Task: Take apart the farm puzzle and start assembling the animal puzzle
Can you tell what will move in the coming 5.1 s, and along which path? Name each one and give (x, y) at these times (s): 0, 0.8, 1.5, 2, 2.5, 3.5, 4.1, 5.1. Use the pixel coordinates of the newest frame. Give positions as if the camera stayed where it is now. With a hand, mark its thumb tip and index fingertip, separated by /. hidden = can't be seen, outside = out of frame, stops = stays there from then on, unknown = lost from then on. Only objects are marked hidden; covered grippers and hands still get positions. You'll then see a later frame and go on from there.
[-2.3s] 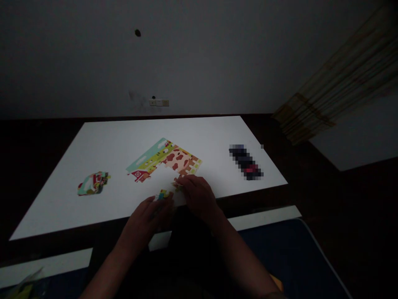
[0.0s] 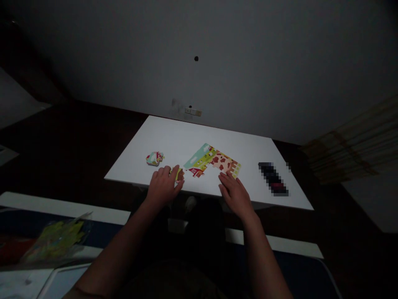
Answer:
farm jigsaw puzzle with cow picture: (213, 162) (220, 171) (222, 173) (223, 173) (219, 174) (224, 175) stops
left hand: (181, 180)/(178, 168) (201, 194)/(203, 177) (197, 181)/(201, 182) (202, 187)/(207, 179) (199, 192)/(206, 191) (199, 190)/(206, 184) (199, 195)/(206, 188) (203, 189)/(204, 174)
right hand: (221, 186)/(216, 177) (206, 194)/(203, 179) (222, 187)/(217, 183) (221, 185)/(214, 177) (211, 196)/(207, 185) (213, 186)/(208, 178) (215, 191)/(208, 183) (221, 187)/(218, 178)

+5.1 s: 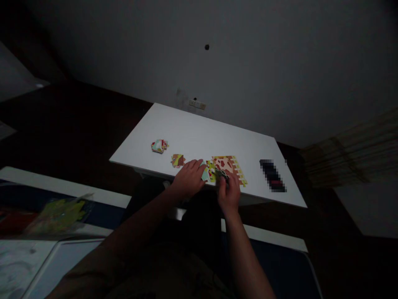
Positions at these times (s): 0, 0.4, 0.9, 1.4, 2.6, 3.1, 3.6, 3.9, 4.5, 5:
farm jigsaw puzzle with cow picture: (229, 168) (229, 168) (229, 168) (229, 169) (232, 168) (230, 175) (233, 175) (235, 174) (234, 175) (231, 177)
puzzle piece stack with yellow-green top: (208, 173) (204, 167) (206, 172) (203, 176) (205, 176) (199, 159) stops
left hand: (204, 179)/(206, 165) (197, 171)/(201, 156) (207, 181)/(210, 169) (204, 180)/(207, 164) (206, 184)/(211, 172) (202, 164)/(203, 154) (217, 185)/(224, 181) (218, 176)/(223, 175) (199, 181)/(209, 177) (183, 169)/(188, 158)
right hand: (222, 178)/(220, 170) (204, 179)/(199, 168) (208, 184)/(207, 171) (222, 183)/(218, 177) (216, 178)/(215, 166) (223, 188)/(219, 182) (228, 188)/(222, 183) (235, 185)/(231, 182) (217, 180)/(216, 174) (220, 189)/(219, 179)

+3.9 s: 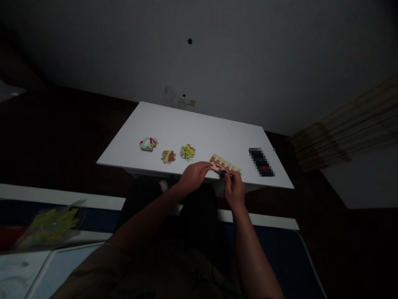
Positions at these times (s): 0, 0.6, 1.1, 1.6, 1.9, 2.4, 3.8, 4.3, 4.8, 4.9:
farm jigsaw puzzle with cow picture: (225, 165) (224, 166) (222, 168) (219, 172) (222, 174) (219, 174) (219, 170) (213, 164) (213, 178) (211, 175)
puzzle piece stack with brown and pink pattern: (169, 156) (169, 156) (173, 156) (170, 157) (170, 157) (170, 157) (170, 157) (177, 158) stops
left hand: (209, 169)/(214, 167) (191, 176)/(200, 170) (174, 166)/(179, 155) (212, 185)/(220, 180) (208, 173)/(214, 171) (206, 177)/(214, 173) (209, 172)/(215, 170) (174, 161)/(180, 155) (178, 162)/(179, 152) (178, 163)/(177, 150)
right hand: (225, 175)/(222, 173) (207, 173)/(206, 167) (212, 181)/(210, 172) (219, 185)/(213, 178) (222, 184)/(215, 177) (226, 178)/(221, 171) (226, 177)/(221, 166) (214, 171)/(211, 160) (217, 183)/(209, 173) (213, 179)/(206, 170)

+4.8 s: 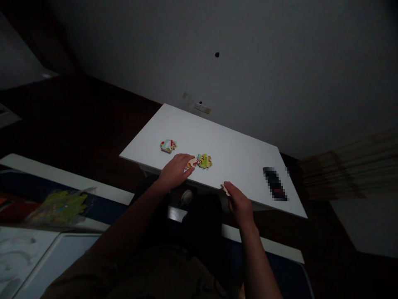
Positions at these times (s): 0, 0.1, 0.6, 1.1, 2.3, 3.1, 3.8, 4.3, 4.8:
clear plastic bag for farm puzzle: hidden hidden hidden hidden outside (218, 189) (194, 155) (195, 153) (177, 124)
left hand: (193, 167)/(195, 157) (193, 168)/(193, 155) (192, 170)/(195, 157) (197, 171)/(197, 160) (191, 169)/(194, 156) (205, 190)/(207, 175) (178, 163)/(169, 154) (169, 151)/(170, 160) (181, 134)/(183, 133)
right hand: (228, 195)/(221, 184) (225, 191)/(219, 180) (194, 168)/(188, 161) (202, 165)/(198, 157) outside/(238, 280) (229, 176)/(232, 172) (205, 168)/(211, 161) (210, 161)/(214, 160) (181, 172)/(184, 156)

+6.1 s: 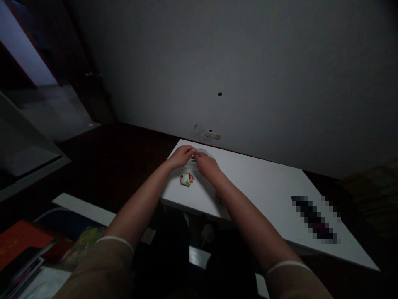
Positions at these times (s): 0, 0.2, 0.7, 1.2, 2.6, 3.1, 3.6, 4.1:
puzzle piece stack with pale blue and red top: (187, 179) (187, 179) (187, 179) (187, 179) (201, 215) (200, 163) hidden hidden
puzzle piece stack with yellow-green top: (219, 197) (219, 197) (216, 204) (207, 187) (200, 164) hidden hidden hidden
clear plastic bag for farm puzzle: (200, 160) (198, 161) (202, 165) (200, 165) (201, 166) (202, 164) (193, 166) (193, 168)
left hand: (195, 151)/(196, 156) (194, 151)/(196, 155) (196, 158)/(198, 158) (191, 161)/(194, 160) (195, 157)/(198, 157) (195, 164)/(199, 164) (190, 171)/(191, 165) (194, 185)/(197, 173)
right hand: (199, 159)/(194, 155) (206, 169)/(199, 163) (216, 215)/(210, 202) (211, 193)/(204, 184) (200, 212)/(189, 206) (192, 165)/(191, 160) (190, 174)/(190, 167) (189, 167)/(189, 162)

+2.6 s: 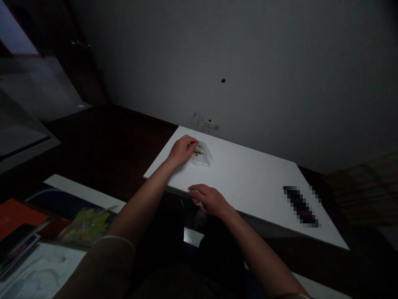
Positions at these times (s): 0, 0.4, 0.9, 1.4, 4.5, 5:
puzzle piece stack with pale blue and red top: (198, 200) (200, 151) hidden hidden hidden hidden
clear plastic bag for farm puzzle: (201, 154) (201, 152) (192, 154) (192, 155) hidden hidden
clear plastic bag for animal puzzle: (87, 227) (87, 227) (87, 227) (87, 227) (246, 157) (237, 175)
lime green animal puzzle pieces: (88, 225) (88, 225) (88, 225) (88, 225) (233, 165) (237, 176)
left hand: (195, 144)/(198, 144) (194, 151)/(199, 151) (189, 158)/(190, 152) (193, 171)/(196, 160) (208, 129)/(213, 130) (213, 163)/(213, 158)
right hand: (197, 197)/(187, 192) (192, 152)/(190, 148) (189, 161)/(189, 154) (188, 154)/(188, 149) (244, 214)/(234, 189) (246, 170)/(241, 175)

